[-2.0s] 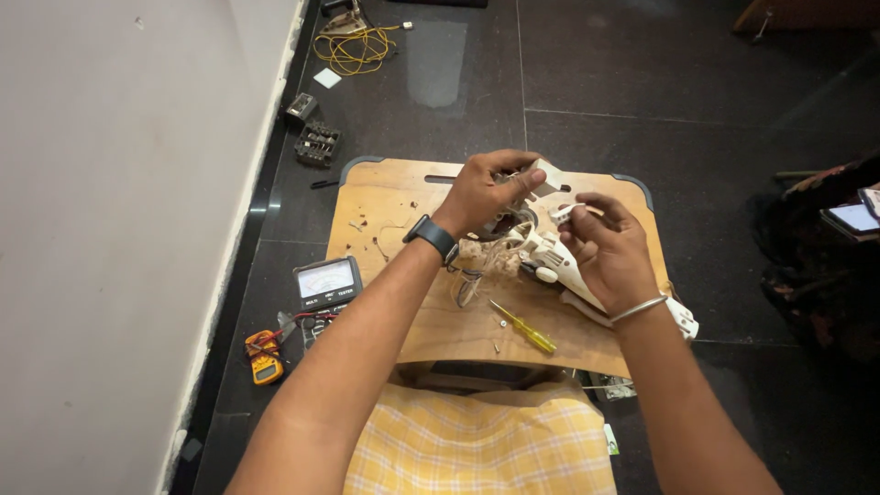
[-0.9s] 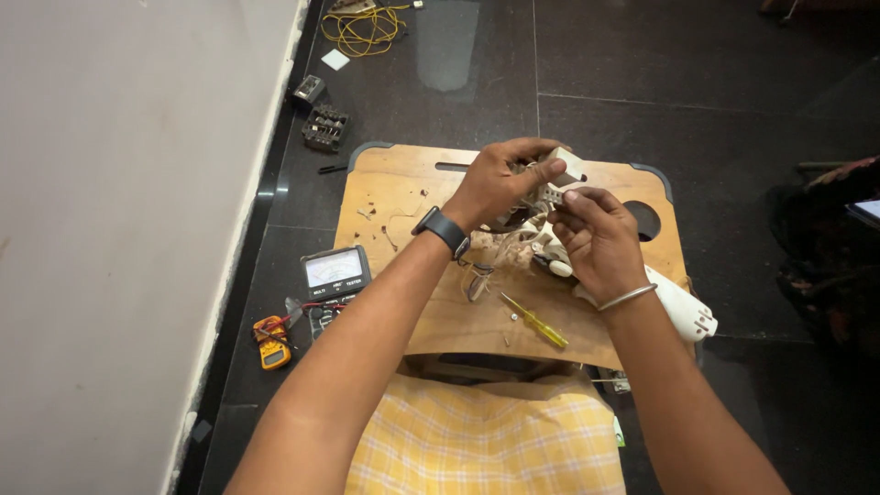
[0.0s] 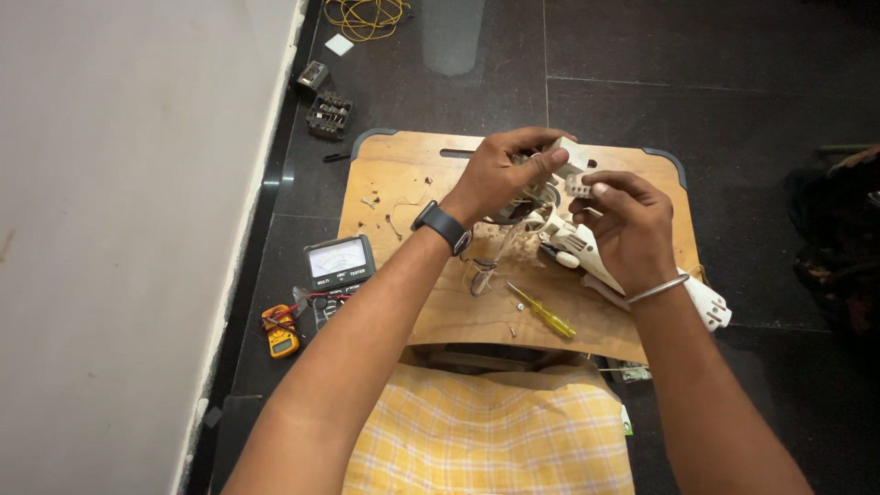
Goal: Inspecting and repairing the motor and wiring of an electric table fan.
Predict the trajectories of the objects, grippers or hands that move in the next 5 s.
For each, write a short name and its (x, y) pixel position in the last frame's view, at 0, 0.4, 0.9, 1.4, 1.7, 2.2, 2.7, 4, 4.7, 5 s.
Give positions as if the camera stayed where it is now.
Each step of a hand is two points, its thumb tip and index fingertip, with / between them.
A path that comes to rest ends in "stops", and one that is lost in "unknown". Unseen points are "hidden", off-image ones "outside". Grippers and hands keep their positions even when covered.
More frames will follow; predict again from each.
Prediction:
white perforated plastic link: (579, 187) (572, 186) (555, 185) (547, 187) (549, 188) (549, 190) (549, 189) (530, 206) (551, 297) (538, 283)
right hand: (603, 190)/(590, 181) (589, 184)/(587, 181) (581, 183)/(580, 181) (570, 187)/(570, 180) (573, 189)/(580, 180) (548, 205)/(563, 192) (550, 207)/(560, 201) (529, 198)/(547, 198) (562, 299)/(561, 292) (546, 296)/(549, 287)

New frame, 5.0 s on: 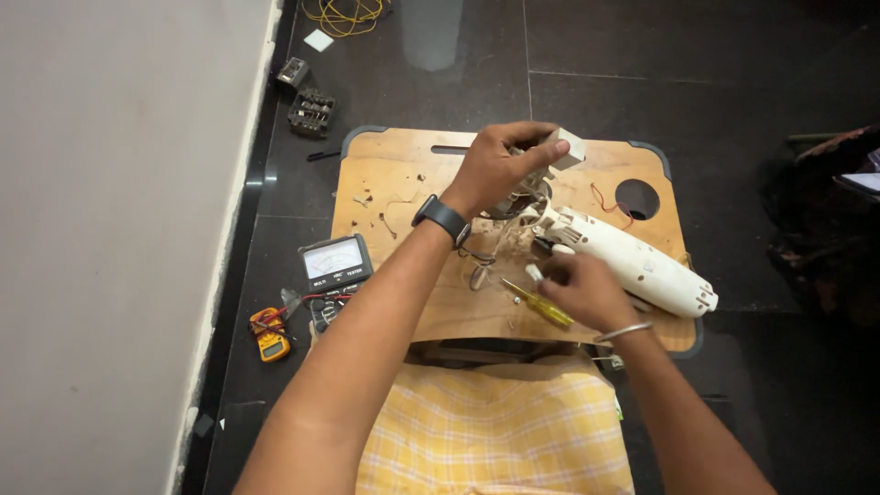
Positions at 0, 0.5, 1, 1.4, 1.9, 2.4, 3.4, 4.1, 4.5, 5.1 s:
table fan motor with white stand: (528, 198) (533, 198) (536, 199) (531, 206) (537, 201) (539, 203) (545, 193) (545, 191) (546, 185) (548, 180)
white perforated plastic link: (535, 274) (571, 243) (566, 237) (549, 191) (571, 184) (571, 193) (567, 174) (584, 169) (572, 171) (570, 168)
left hand: (563, 149)/(559, 134) (566, 151)/(561, 136) (566, 153)/(562, 137) (566, 154)/(562, 140) (564, 155)/(562, 141) (567, 168)/(564, 144) (555, 152)/(557, 144) (545, 151)/(562, 120) (545, 142)/(556, 111) (546, 147)/(556, 110)
right hand: (543, 286)/(546, 277) (583, 246)/(570, 235) (573, 250)/(572, 230) (552, 205)/(558, 185) (574, 194)/(584, 179) (580, 204)/(582, 188) (583, 174)/(579, 157) (598, 172)/(602, 147) (586, 174)/(590, 152) (584, 168)/(579, 147)

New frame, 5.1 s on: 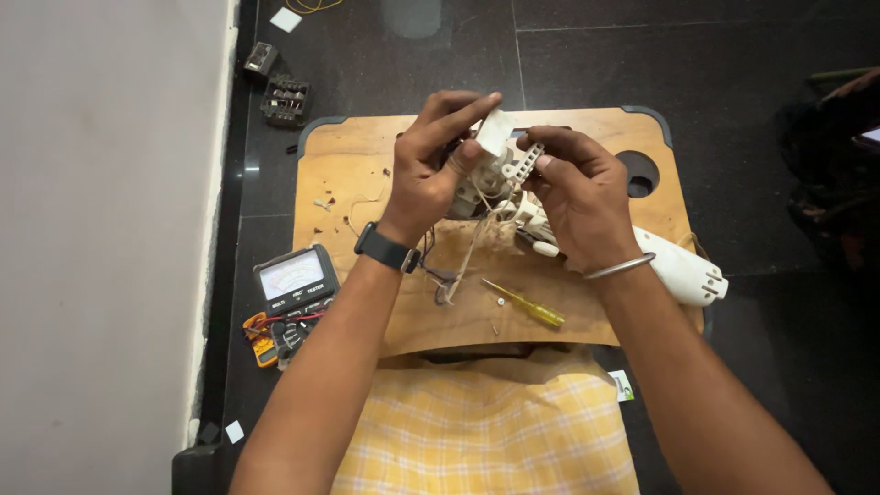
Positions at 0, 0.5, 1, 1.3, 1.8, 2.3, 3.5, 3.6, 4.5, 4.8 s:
white perforated plastic link: (525, 162) (526, 160) (517, 164) (520, 170) (523, 167) (526, 167) (483, 187) stops
left hand: (486, 146)/(494, 98) (490, 141)/(503, 94) (493, 130)/(511, 101) (492, 129)/(515, 113) (494, 125)/(507, 105) (510, 147)/(515, 116) (513, 152)/(518, 119) (511, 151)/(519, 118) (514, 152)/(520, 124) (511, 150)/(519, 126)
right hand: (541, 160)/(533, 136) (543, 160)/(536, 130) (532, 165)/(525, 144) (545, 165)/(534, 143) (542, 163)/(537, 129) (547, 166)/(542, 147) (476, 208)/(493, 210) (476, 208)/(493, 194) stops

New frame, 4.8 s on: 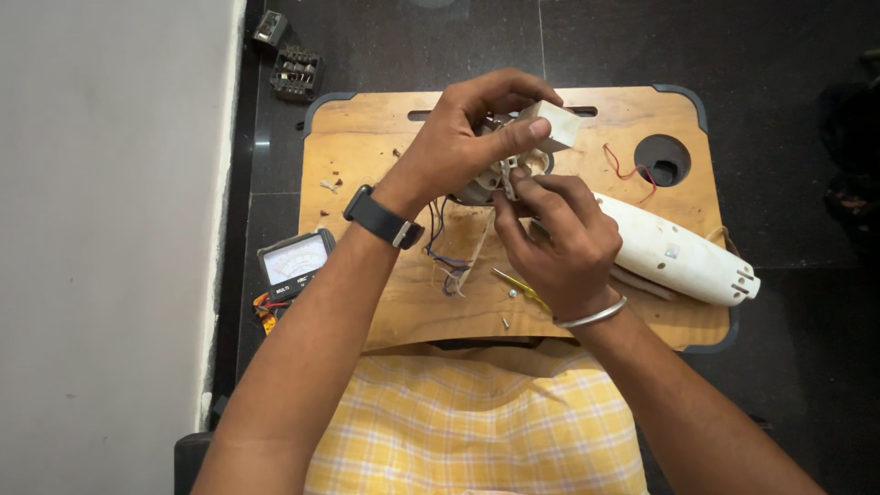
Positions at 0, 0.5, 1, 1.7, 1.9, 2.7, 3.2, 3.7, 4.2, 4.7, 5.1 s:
small metal screw: (505, 323) (505, 323) (505, 323) (505, 323) (505, 323) (505, 323) (505, 323) (505, 323) (511, 295) (518, 264) (539, 201)
left hand: (543, 134)/(553, 107) (542, 139)/(556, 110) (541, 137)/(557, 107) (541, 139)/(561, 107) (508, 168)/(553, 110) (507, 180)/(553, 111) (522, 163)/(553, 109) stops
right hand: (501, 196)/(516, 178) (498, 198)/(515, 183) (498, 196)/(516, 194) (503, 194)/(524, 190) (503, 195)/(522, 189) (506, 200)/(526, 190) (509, 196)/(529, 186) (527, 323)/(534, 315) (492, 339)/(495, 331) (523, 259)/(528, 265) (549, 204)/(540, 211)

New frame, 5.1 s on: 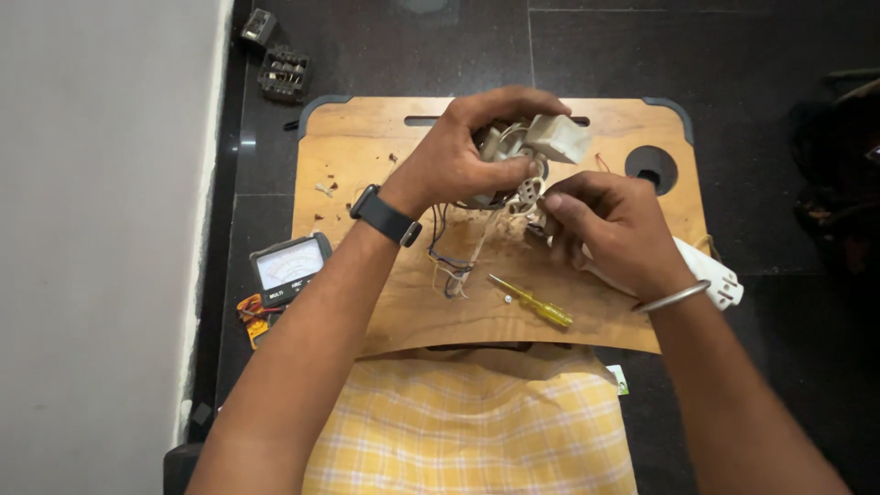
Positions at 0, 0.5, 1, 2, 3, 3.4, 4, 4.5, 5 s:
table fan motor with white stand: (523, 173) (525, 171) (522, 166) (509, 167) (506, 175) stops
white perforated plastic link: hidden hidden (528, 198) (520, 198) (514, 193) (511, 192) (531, 201) (525, 193) (525, 191)
small metal screw: (542, 199) (565, 171) hidden hidden hidden hidden hidden hidden hidden
left hand: (528, 168)/(558, 112) (531, 178)/(558, 119) (531, 181)/(554, 122) (531, 186)/(550, 124) (543, 157)/(549, 124) (537, 152)/(567, 125) stops
right hand: (551, 203)/(541, 210) (568, 179)/(567, 174) (561, 171)/(545, 157) (545, 177)/(541, 163) (527, 182)/(543, 172) (522, 177)/(540, 172) (546, 187)/(549, 182) (540, 178)/(540, 170) (545, 170)/(538, 152)

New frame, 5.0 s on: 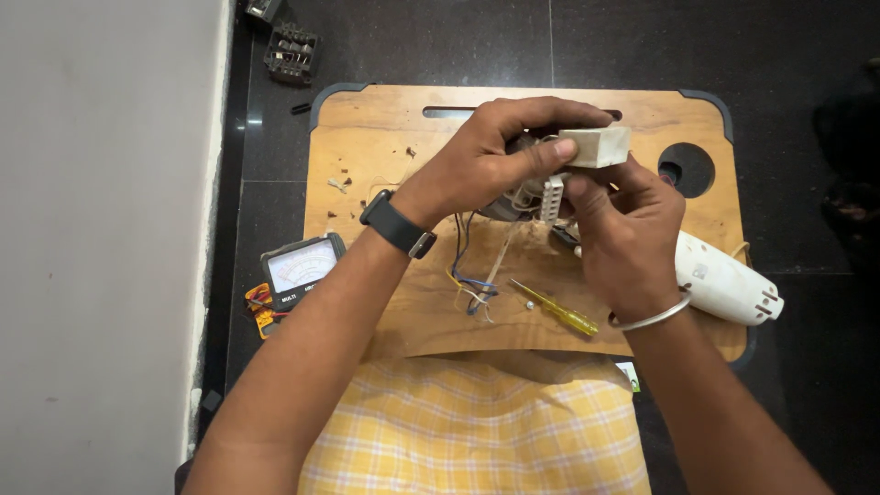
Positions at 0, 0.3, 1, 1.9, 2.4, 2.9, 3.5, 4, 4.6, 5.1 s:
table fan motor with white stand: (531, 187) (530, 189) (528, 189) (534, 189) (554, 185) (544, 186) (542, 191) (551, 198) stops
yellow screwdriver: (558, 311) (558, 311) (558, 311) (558, 311) (558, 311) (558, 311) (558, 311) (558, 311) (616, 275) (630, 147)
left hand: (572, 154)/(602, 120) (575, 150)/(604, 120) (571, 134)/(597, 107) (571, 132)/(599, 109) (546, 190)/(568, 131) (550, 223)/(549, 154) (551, 233)/(540, 170) (553, 235)/(538, 178) (559, 230)/(538, 169) (557, 238)/(541, 172)
right hand: (576, 177)/(568, 155) (579, 172)/(572, 152) (569, 167)/(582, 161) (557, 202)/(566, 170) (550, 205)/(560, 170) (559, 201)/(558, 176) (584, 175)/(595, 154) (632, 207)/(639, 195) (622, 297)/(628, 270) (587, 174)/(601, 141)

